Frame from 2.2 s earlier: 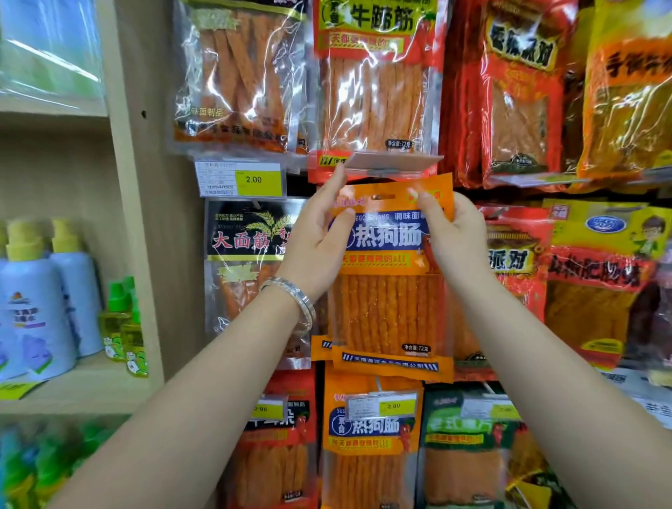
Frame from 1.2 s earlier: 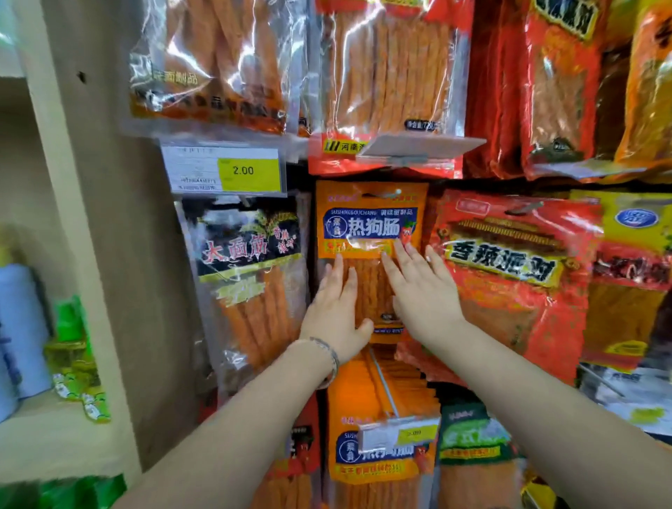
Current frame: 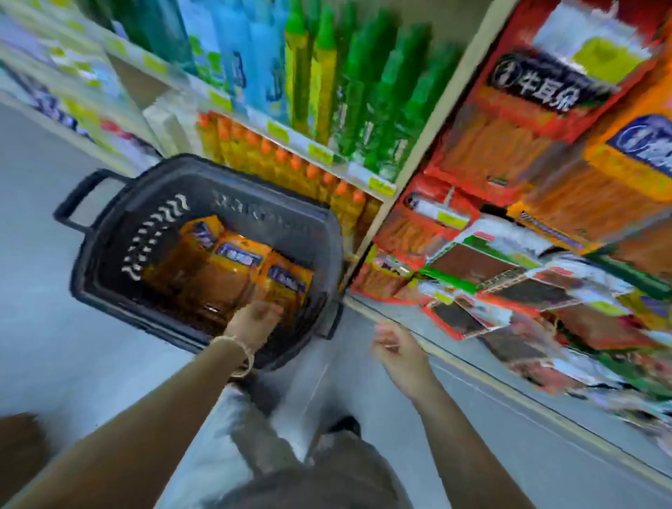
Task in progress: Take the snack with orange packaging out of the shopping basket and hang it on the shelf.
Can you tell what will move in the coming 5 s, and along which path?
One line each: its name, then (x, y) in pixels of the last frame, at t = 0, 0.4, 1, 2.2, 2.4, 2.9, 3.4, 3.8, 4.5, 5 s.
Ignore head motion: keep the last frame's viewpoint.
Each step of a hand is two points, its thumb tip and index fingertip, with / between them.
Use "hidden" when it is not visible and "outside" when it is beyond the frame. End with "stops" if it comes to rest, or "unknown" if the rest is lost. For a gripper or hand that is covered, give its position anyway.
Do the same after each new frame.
orange snack packet: (226, 275) (226, 275) (225, 270) (211, 267) (212, 267) (199, 250) (246, 180) (475, 177) outside outside
orange snack packet: (278, 294) (278, 294) (278, 294) (271, 297) (258, 292) (264, 280) (328, 233) (638, 311) outside outside
left hand: (281, 320)/(276, 323) (181, 265)/(188, 261) (215, 278)/(220, 276) (209, 266)/(207, 269) (208, 265)/(203, 270) (198, 246)/(196, 246) (225, 180)/(225, 200) (475, 131)/(484, 125) unknown
right hand: (374, 349)/(374, 335) (256, 288)/(257, 281) (267, 294)/(289, 307) (278, 293)/(289, 294) (261, 287)/(284, 287) (268, 283)/(277, 279) (352, 252)/(347, 247) outside unknown

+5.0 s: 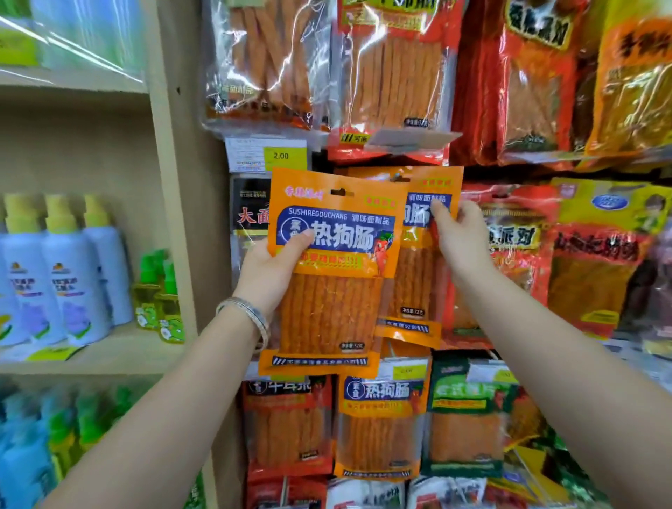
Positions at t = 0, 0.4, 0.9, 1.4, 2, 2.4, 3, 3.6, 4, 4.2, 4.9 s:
orange snack packet: (331, 273) (381, 273) (405, 249) (390, 252) (374, 232) (374, 228) (353, 297) stops
orange snack packet: (415, 257) (402, 171) hidden hidden hidden hidden hidden hidden hidden hidden hidden
left hand: (310, 227)/(310, 237) (369, 226)/(352, 223) (385, 197)/(361, 141) (379, 277)/(373, 232) (374, 291)/(359, 247) (377, 278)/(363, 248) outside outside outside outside outside
right hand: (433, 202)/(433, 212) (426, 202)/(415, 215) (437, 177)/(438, 191) (426, 235)/(439, 204) (398, 260)/(386, 227) (393, 249)/(387, 234) outside outside outside outside outside

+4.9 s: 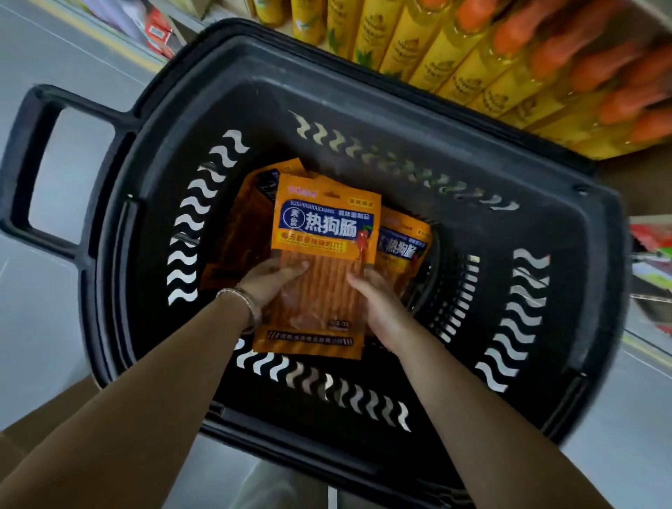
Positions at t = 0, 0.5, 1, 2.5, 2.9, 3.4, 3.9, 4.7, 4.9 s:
orange snack packet: (318, 264) (298, 249) (307, 248) hidden hidden hidden hidden hidden hidden
orange snack packet: (399, 257) (383, 273) (382, 274) hidden hidden hidden hidden hidden hidden
left hand: (314, 264)/(309, 269) (295, 250)/(291, 258) (301, 236)/(294, 254) unknown
right hand: (343, 276)/(340, 271) (371, 268)/(419, 256) (402, 248)/(407, 254) unknown

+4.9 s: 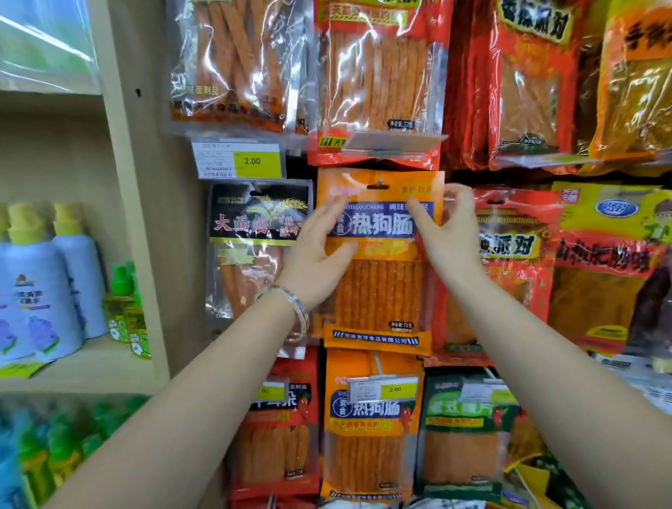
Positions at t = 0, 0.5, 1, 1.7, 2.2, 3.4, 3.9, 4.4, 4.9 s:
orange snack packet: (380, 260) (368, 247) (354, 232) (343, 286) stops
left hand: (354, 238)/(347, 187) (362, 318)/(354, 267) (367, 296)/(355, 256) outside outside outside outside outside outside
right hand: (410, 200)/(430, 192) (406, 300)/(401, 259) (386, 251)/(382, 224) outside outside outside outside outside outside

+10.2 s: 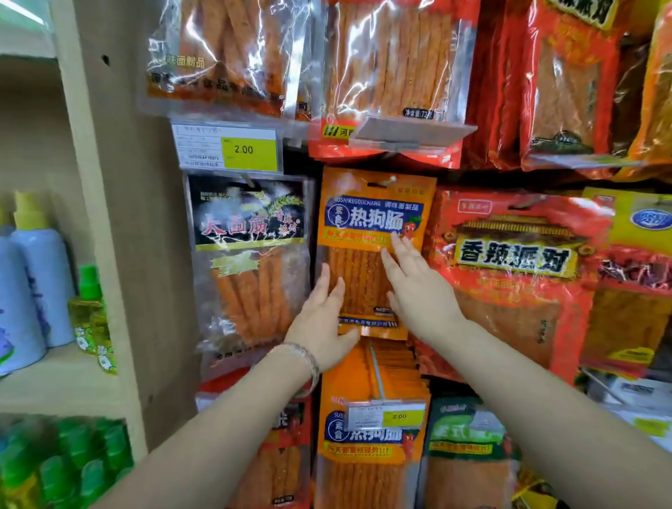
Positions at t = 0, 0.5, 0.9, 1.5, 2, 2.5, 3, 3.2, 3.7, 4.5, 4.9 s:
orange snack packet: (370, 252) (370, 249) (364, 290) hidden hidden hidden hidden hidden hidden hidden hidden
left hand: (359, 325)/(342, 270) (365, 311)/(344, 276) outside outside outside outside outside outside outside outside outside
right hand: (396, 285)/(384, 241) (385, 278)/(374, 248) outside/(366, 506) outside outside outside outside outside outside outside outside

